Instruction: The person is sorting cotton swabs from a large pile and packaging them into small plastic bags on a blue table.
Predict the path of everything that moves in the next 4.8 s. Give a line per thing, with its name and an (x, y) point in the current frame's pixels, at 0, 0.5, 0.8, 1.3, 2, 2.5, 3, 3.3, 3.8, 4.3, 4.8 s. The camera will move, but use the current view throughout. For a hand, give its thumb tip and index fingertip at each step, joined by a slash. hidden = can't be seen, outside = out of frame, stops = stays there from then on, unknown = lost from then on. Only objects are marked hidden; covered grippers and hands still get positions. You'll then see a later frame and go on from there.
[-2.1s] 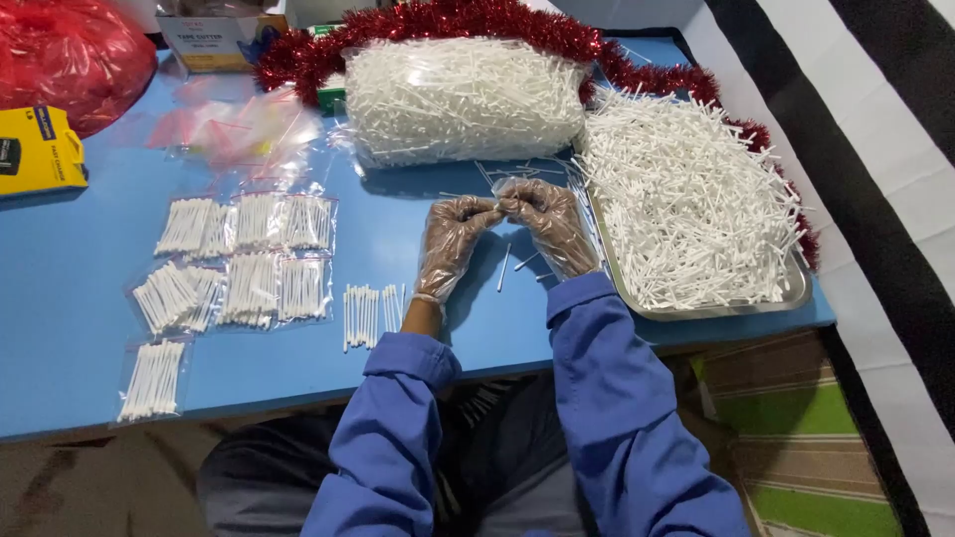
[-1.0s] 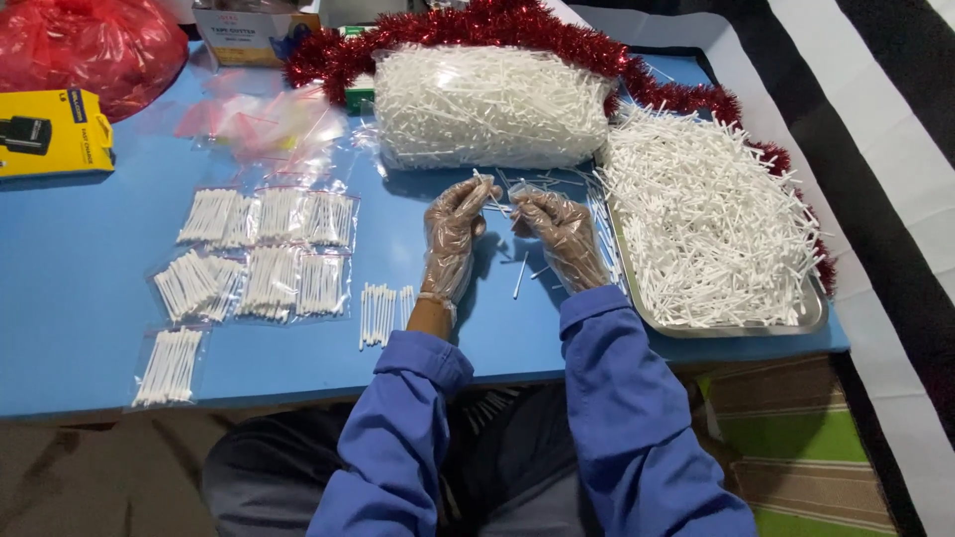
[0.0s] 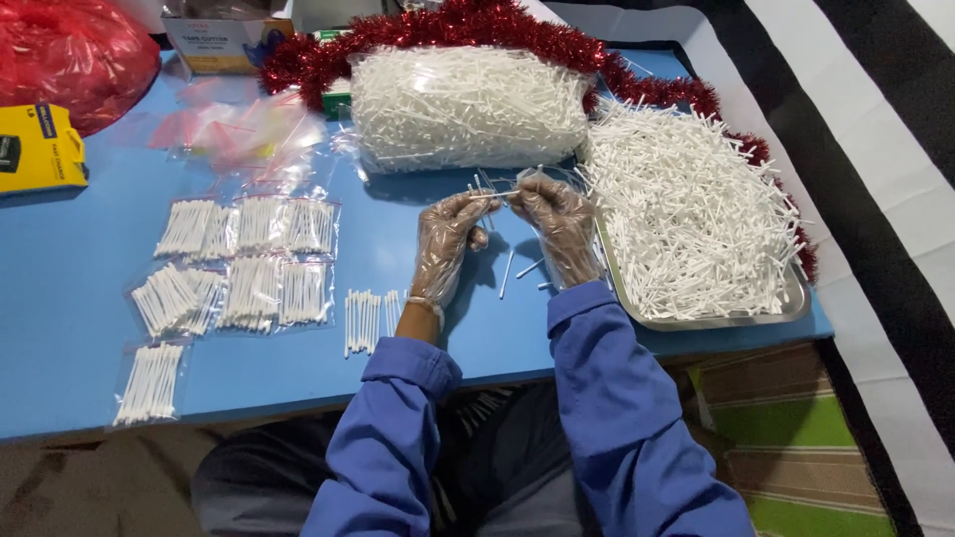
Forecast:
small bunch of white cotton swabs: (483, 207) (473, 195) (472, 194) (493, 195) (498, 200) (503, 206) (505, 199) (499, 199) (496, 199) (500, 201) (514, 208)
white cotton swab: (506, 273) (506, 273) (506, 273) (506, 273) (506, 273) (506, 273) (506, 273) (516, 253) (530, 224) (526, 222) (522, 217)
left hand: (484, 198)/(488, 191) (476, 192)/(476, 183) (475, 189)/(473, 183) (505, 201)/(504, 195) (505, 217)/(508, 214) (520, 214)/(519, 217) (514, 211)/(515, 215) (508, 206)/(508, 205) (505, 208)/(507, 206) (507, 210)/(507, 207) (516, 216)/(513, 213)
right hand: (521, 185)/(523, 179) (520, 192)/(518, 188) (513, 197)/(511, 193) (516, 197)/(516, 194) (504, 204)/(501, 192) (506, 207)/(511, 206) (529, 222)/(521, 224) (504, 255)/(498, 260) (526, 225)/(524, 223) (526, 213)/(523, 202) (516, 216)/(515, 207)

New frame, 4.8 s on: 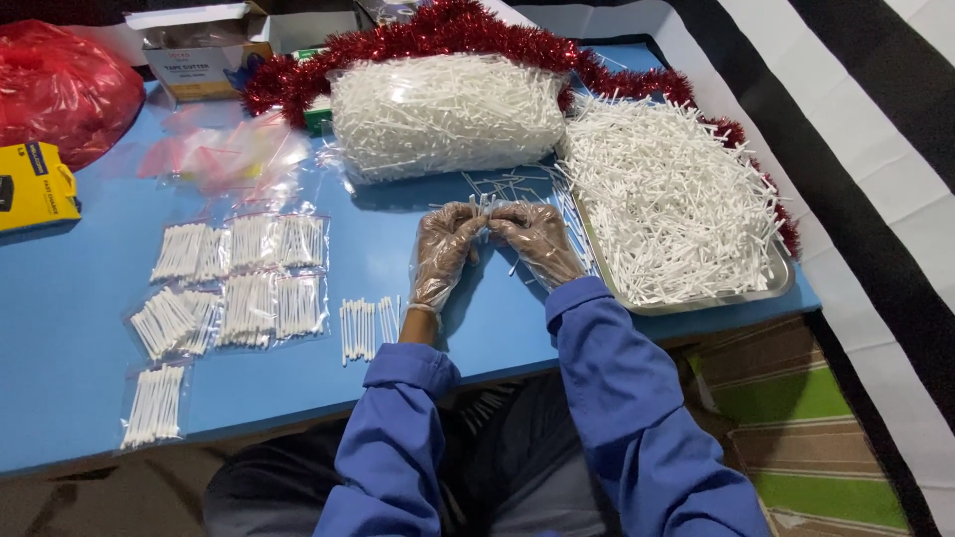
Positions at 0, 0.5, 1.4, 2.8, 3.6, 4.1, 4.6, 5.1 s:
small bunch of white cotton swabs: (483, 210) (479, 213) (478, 216) (410, 313) (399, 315) stops
left hand: (486, 217)/(484, 215) (494, 217)/(489, 210) (489, 228)/(464, 162) (411, 343)/(391, 309) (410, 337)/(392, 309) (388, 338)/(380, 309) (342, 334)/(347, 322) (248, 236)/(231, 256)
right hand: (485, 217)/(484, 210) (478, 214)/(480, 199) (480, 213)/(484, 204) (405, 302)/(408, 307) (406, 327)/(404, 317) (427, 291)/(423, 303) (422, 285)/(416, 279) (347, 227)/(348, 229)

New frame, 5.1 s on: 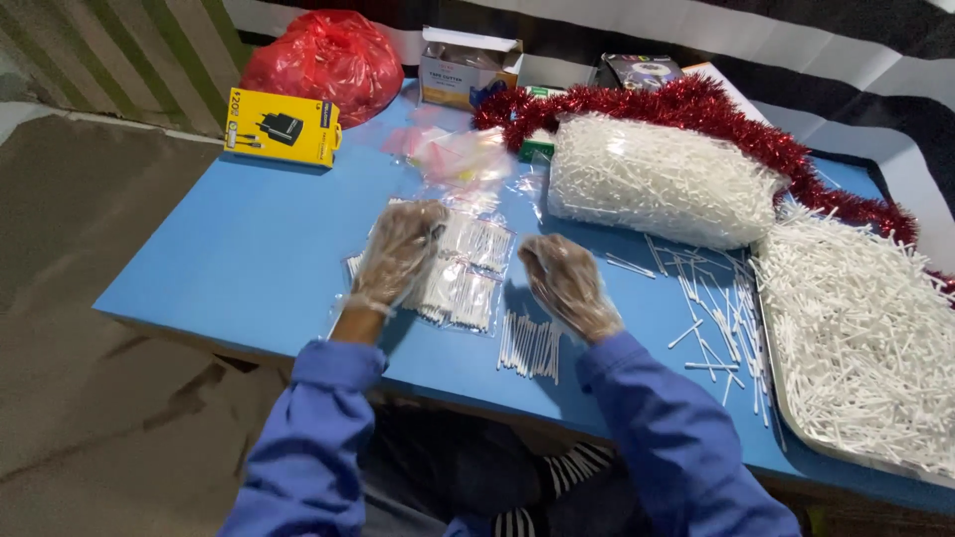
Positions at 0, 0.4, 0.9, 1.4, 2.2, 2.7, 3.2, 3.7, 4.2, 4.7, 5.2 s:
small clear zip bag: hidden hidden (475, 186) (477, 180) (522, 178) (613, 238) (637, 249) (621, 247) (613, 240) (619, 237) (621, 236)
left hand: (446, 232)/(427, 244) (442, 199)/(450, 180) (448, 184)/(451, 188) (446, 171)/(454, 166) (519, 174)/(525, 158) (605, 234)/(602, 230) (635, 261)/(621, 267) (622, 252)/(627, 247) (616, 238)/(604, 225) (618, 235)/(602, 220) (608, 241)/(612, 241)
right hand: (529, 254)/(529, 256) (498, 214)/(500, 198) (485, 217)/(489, 214) (497, 207)/(499, 206) (533, 193)/(517, 181) (626, 232)/(633, 216) (652, 234)/(689, 215) (618, 250)/(610, 242) (617, 248)/(612, 242) (628, 243)/(632, 243) (622, 250)/(618, 248)

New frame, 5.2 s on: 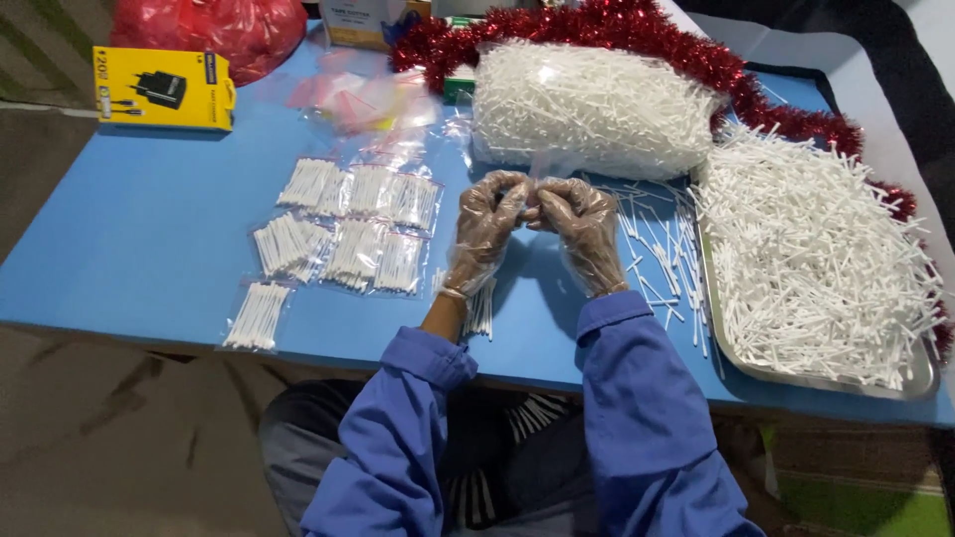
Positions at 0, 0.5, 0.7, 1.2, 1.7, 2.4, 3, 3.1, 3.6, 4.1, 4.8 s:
left hand: (527, 183)/(534, 183) (515, 183)/(525, 184) (517, 184)/(522, 185) (538, 187)/(536, 180) (533, 197)/(538, 192) (539, 197)/(542, 193) (528, 202)/(531, 200) (528, 201)/(533, 200) (531, 205)/(534, 201) (512, 201)/(512, 199) (511, 187)/(517, 179)
right hand: (541, 191)/(538, 189) (527, 197)/(528, 199) (528, 195)/(527, 196) (536, 190)/(533, 190) (535, 197)/(534, 195) (540, 197)/(534, 199) (543, 202)/(536, 205) (537, 199)/(533, 201) (546, 201)/(534, 202) (555, 204)/(545, 202) (533, 204)/(528, 190)

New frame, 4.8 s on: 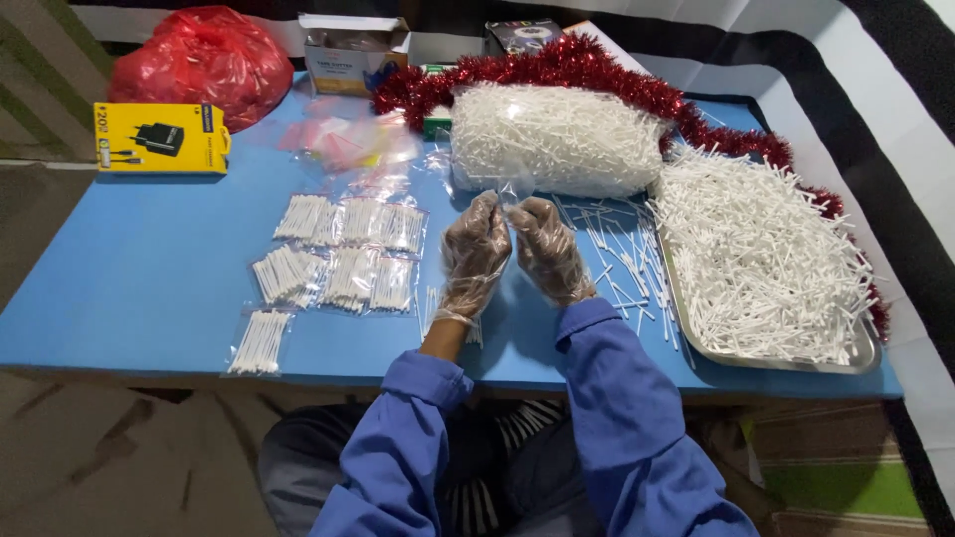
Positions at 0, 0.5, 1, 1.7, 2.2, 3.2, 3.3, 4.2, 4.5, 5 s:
small clear zip bag: (510, 194) (498, 204) (520, 225) (548, 235) (531, 268) (485, 274) (483, 273) (437, 274) (440, 276) (463, 283)
pinch of white cotton swabs: hidden hidden hidden hidden hidden (477, 317) (477, 317) (486, 308) (502, 296) (493, 245)
left hand: (492, 208)/(497, 200) (486, 205)/(488, 211) (500, 220)/(503, 218) (526, 266)/(572, 234) (503, 271)/(511, 268) (468, 269)/(477, 279) (465, 269)/(474, 278) (416, 262)/(427, 277) (414, 267)/(435, 262) (452, 292)/(445, 284)
right hand: (513, 221)/(507, 209) (517, 231)/(496, 217) (540, 258)/(534, 251) (569, 256)/(556, 256) (553, 266)/(542, 270) (505, 269)/(493, 261) (503, 262)/(488, 255) (484, 301)/(483, 306) (495, 293)/(493, 294) (494, 233)/(497, 231)

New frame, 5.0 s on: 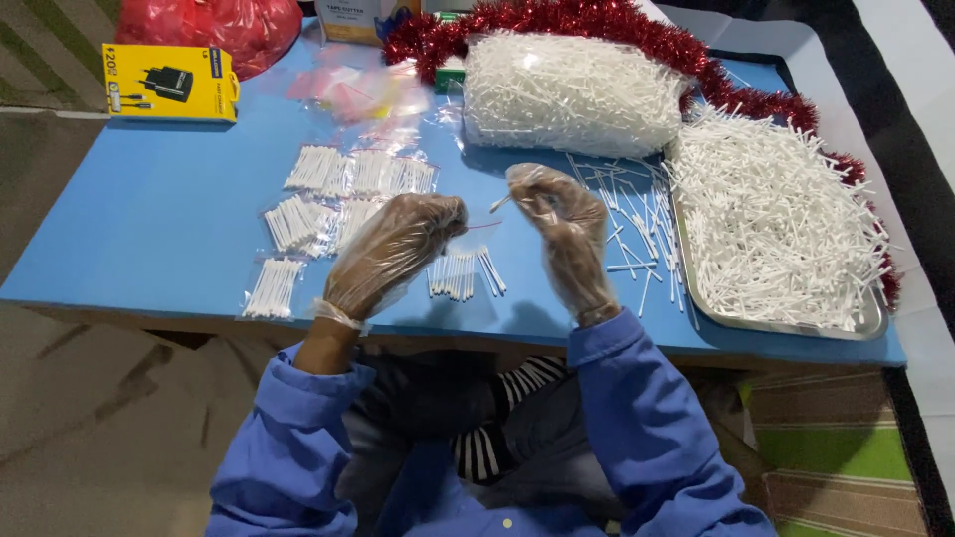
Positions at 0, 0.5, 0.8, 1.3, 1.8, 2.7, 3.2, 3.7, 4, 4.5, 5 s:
small clear zip bag: (472, 240) (470, 240) (467, 241) (465, 237) (450, 236) (450, 242) (462, 236) (454, 238) (440, 229) (428, 234) (433, 235)
pinch of white cotton swabs: (504, 200) (487, 223) (476, 240) (462, 241) (447, 239) (447, 245) hidden hidden hidden hidden hidden
pinch of white cotton swabs: (491, 272) (491, 272) (491, 272) (491, 272) (487, 259) (500, 215) (470, 218) (455, 240) (441, 231) (428, 236) (433, 236)
pinch of white cotton swabs: hidden hidden hidden hidden (471, 273) (471, 273) (471, 273) (471, 273) (471, 273) (475, 261) (483, 244)
left hand: (461, 249)/(454, 241) (461, 251)/(450, 234) (457, 246)/(448, 229) (448, 245)/(441, 233) (435, 241)/(428, 230) (447, 240)/(433, 229) (464, 264)/(442, 242) (461, 224)/(448, 231) (434, 211)/(429, 226) (428, 233)/(417, 231) (416, 227)/(415, 229)
right hand: (506, 187)/(509, 186) (484, 204)/(488, 194) (485, 212)/(492, 186) (475, 223)/(464, 190) (483, 268)/(499, 265) (503, 203)/(509, 205) (470, 198)/(480, 194) (465, 209)/(458, 186) (491, 226)/(488, 231) (473, 269)/(491, 260) (487, 242)/(494, 248)

